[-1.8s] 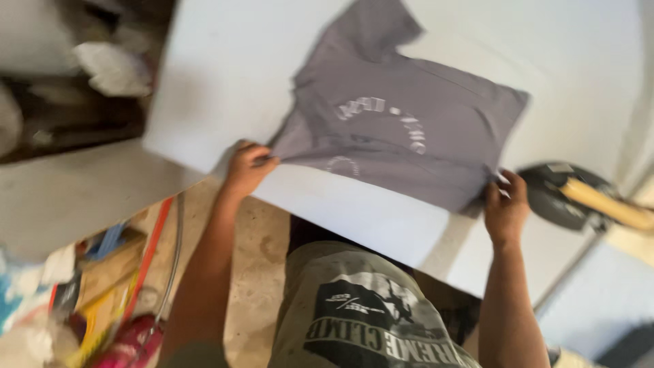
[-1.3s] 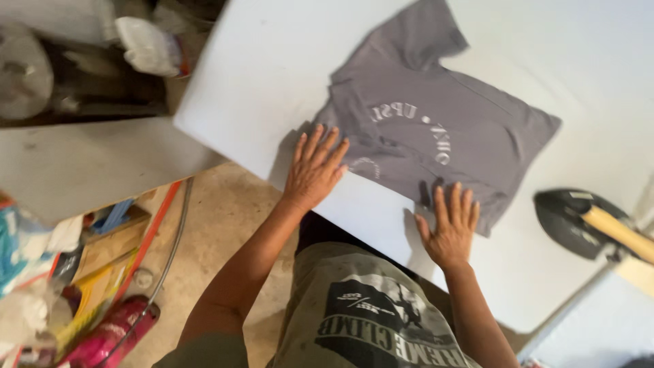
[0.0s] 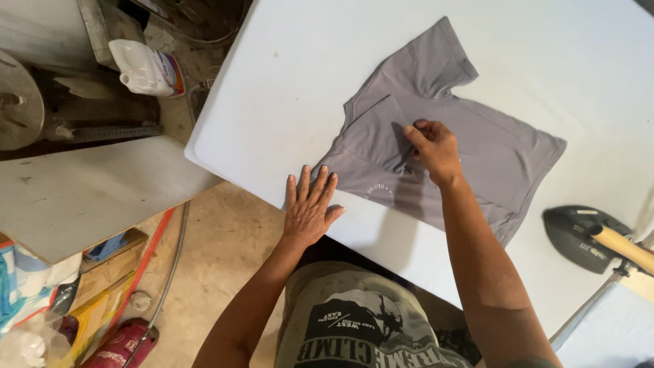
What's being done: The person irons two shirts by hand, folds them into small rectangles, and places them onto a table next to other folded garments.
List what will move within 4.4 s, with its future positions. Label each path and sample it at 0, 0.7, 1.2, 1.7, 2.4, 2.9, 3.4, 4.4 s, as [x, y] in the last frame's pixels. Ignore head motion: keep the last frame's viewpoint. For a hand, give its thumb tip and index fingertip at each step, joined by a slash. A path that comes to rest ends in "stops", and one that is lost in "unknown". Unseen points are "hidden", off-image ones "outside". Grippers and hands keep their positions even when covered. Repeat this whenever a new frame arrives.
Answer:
gray T-shirt with white lettering: [445, 143] [447, 157] [446, 156] [446, 159] [437, 172] [433, 179] [428, 178] [390, 166]
left hand: [343, 209]/[334, 175] [360, 193]/[359, 160] [387, 110]/[383, 83] [419, 79]/[409, 67] [375, 172]/[374, 166] [379, 127]/[369, 119] [407, 154]/[399, 112] [404, 212]/[406, 211]
right hand: [411, 130]/[415, 129] [373, 203]/[384, 169] [525, 154]/[534, 128] [562, 162]/[560, 161] [404, 206]/[410, 171] [424, 152]/[440, 140] [506, 173]/[522, 154] [452, 141]/[457, 145]

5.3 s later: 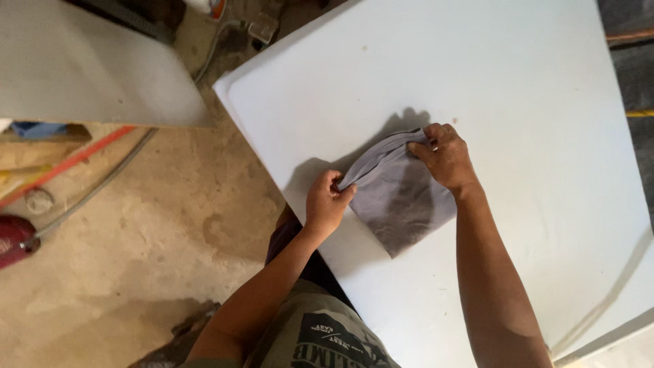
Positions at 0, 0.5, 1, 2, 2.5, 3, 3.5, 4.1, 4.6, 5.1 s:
gray T-shirt with white lettering: [399, 194] [439, 229] [433, 238] [432, 234] [425, 251] [428, 254] [421, 247] [438, 255] [474, 280] [519, 321]
left hand: [356, 185]/[343, 177] [401, 287]/[410, 287] [382, 264]/[391, 254] [413, 194]/[408, 181] [367, 275]/[358, 274] [382, 236]/[377, 219] [370, 231]/[364, 216] [450, 234]/[472, 217] [488, 287]/[499, 276] [506, 277]/[508, 265]
right hand: [411, 145]/[421, 135] [484, 290]/[492, 280] [404, 295]/[408, 295] [462, 263]/[463, 266] [473, 221]/[485, 216] [407, 300]/[401, 301] [391, 291]/[390, 297] [434, 275]/[429, 279] [465, 299]/[476, 282] [561, 365]/[574, 362]

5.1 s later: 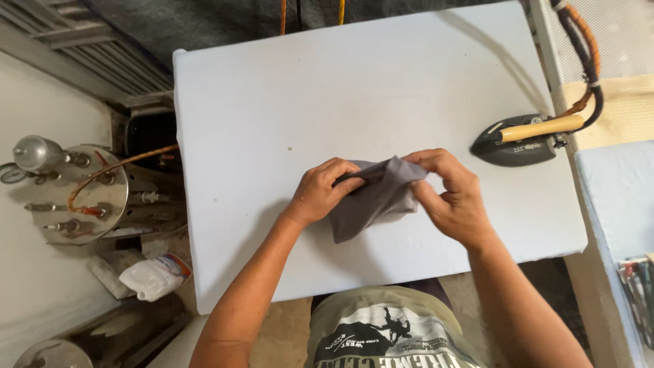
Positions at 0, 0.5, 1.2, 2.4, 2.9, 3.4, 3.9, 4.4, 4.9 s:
gray T-shirt with white lettering: [373, 196] [454, 209] [512, 131] [363, 173] [377, 181] [374, 169] [373, 166] [354, 173] [353, 169]
left hand: [363, 181]/[356, 175] [366, 188]/[369, 174] [385, 25]/[389, 23] [306, 272]/[300, 277] [315, 272]/[298, 264] [297, 225]/[292, 230] [306, 241]/[297, 251] [305, 257]/[288, 259] [303, 244]/[294, 252]
right hand: [415, 179]/[414, 170] [554, 205]/[580, 199] [649, 258]/[652, 247] [459, 211]/[471, 204] [475, 239]/[469, 229] [455, 176]/[458, 174] [463, 171]/[466, 178] [387, 197]/[379, 185] [331, 211]/[326, 198]

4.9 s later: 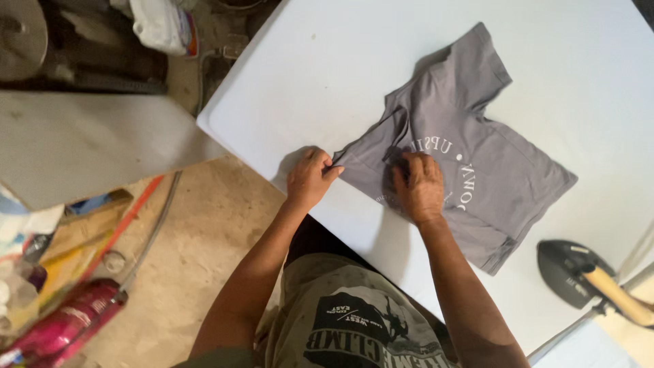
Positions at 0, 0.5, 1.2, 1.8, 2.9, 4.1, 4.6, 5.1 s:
gray T-shirt with white lettering: [460, 164] [465, 161] [472, 174] [476, 178] [478, 169] [461, 194] [448, 190] [448, 186]
left hand: [342, 169]/[327, 166] [348, 166]/[334, 161] [354, 156]/[349, 149] [371, 146]/[367, 125] [356, 151]/[348, 139] [394, 182]/[409, 152] [404, 124]/[393, 102] [411, 101]/[399, 83]
right hand: [395, 171]/[405, 157] [423, 152]/[433, 148] [412, 201]/[421, 191] [425, 190]/[431, 185] [381, 176]/[400, 149] [521, 239]/[523, 231] [528, 224]/[536, 215] [519, 204]/[532, 192]

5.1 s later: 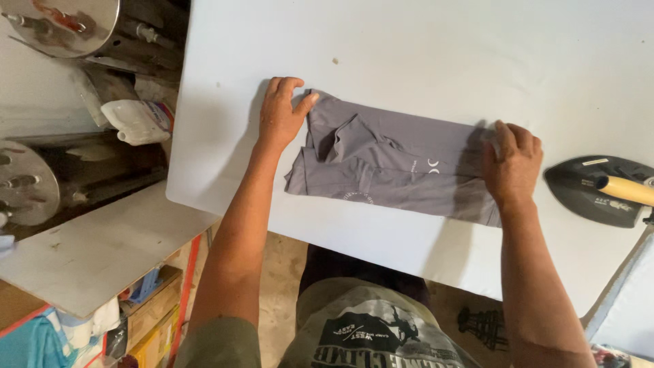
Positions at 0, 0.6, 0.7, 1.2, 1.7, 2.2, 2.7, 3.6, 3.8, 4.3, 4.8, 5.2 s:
gray T-shirt with white lettering: [399, 158] [395, 156] [396, 159] [396, 155] [400, 157] [402, 159] [406, 161] [409, 161] [396, 159] [384, 161] [337, 156] [332, 159]
left hand: [318, 97]/[301, 85] [325, 144]/[320, 139] [325, 136]/[318, 135] [300, 101]/[294, 89] [303, 98]/[302, 94] [303, 101]/[303, 95] [342, 125]/[336, 94] [490, 220]/[498, 204] [491, 226]/[492, 212] [444, 206]/[445, 198] [311, 186]/[310, 190] [304, 186]/[286, 191]
right hand: [486, 142]/[494, 125] [373, 156]/[378, 148] [376, 153]/[378, 149] [364, 124]/[372, 101] [311, 133]/[314, 110] [315, 141]/[312, 121] [475, 140]/[500, 117] [507, 179]/[511, 177] [507, 158]/[513, 152] [464, 137]/[471, 126] [316, 120]/[323, 111] [308, 118]/[309, 97]

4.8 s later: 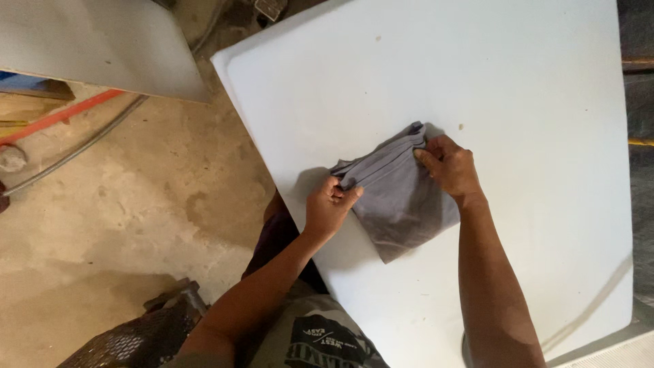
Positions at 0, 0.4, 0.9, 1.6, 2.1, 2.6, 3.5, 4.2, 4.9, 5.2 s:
gray T-shirt with white lettering: [401, 194] [397, 194] [456, 224] [430, 244] [425, 255] [433, 311] [429, 265] [435, 262] stops
left hand: [357, 193]/[347, 192] [353, 188]/[332, 175] [388, 248]/[382, 236] [438, 261]/[443, 266] [443, 280]/[450, 278] [448, 266]/[456, 253] [374, 248]/[367, 239] [376, 247]/[367, 242] [460, 221]/[449, 210] [472, 221]/[463, 213]
right hand: [416, 155]/[423, 154] [413, 147]/[429, 135] [514, 255]/[534, 250] [389, 307]/[396, 298] [379, 292]/[382, 290] [480, 338]/[480, 327] [428, 305]/[426, 307] [488, 241]/[475, 244] [489, 291]/[483, 293] [484, 285]/[476, 287]

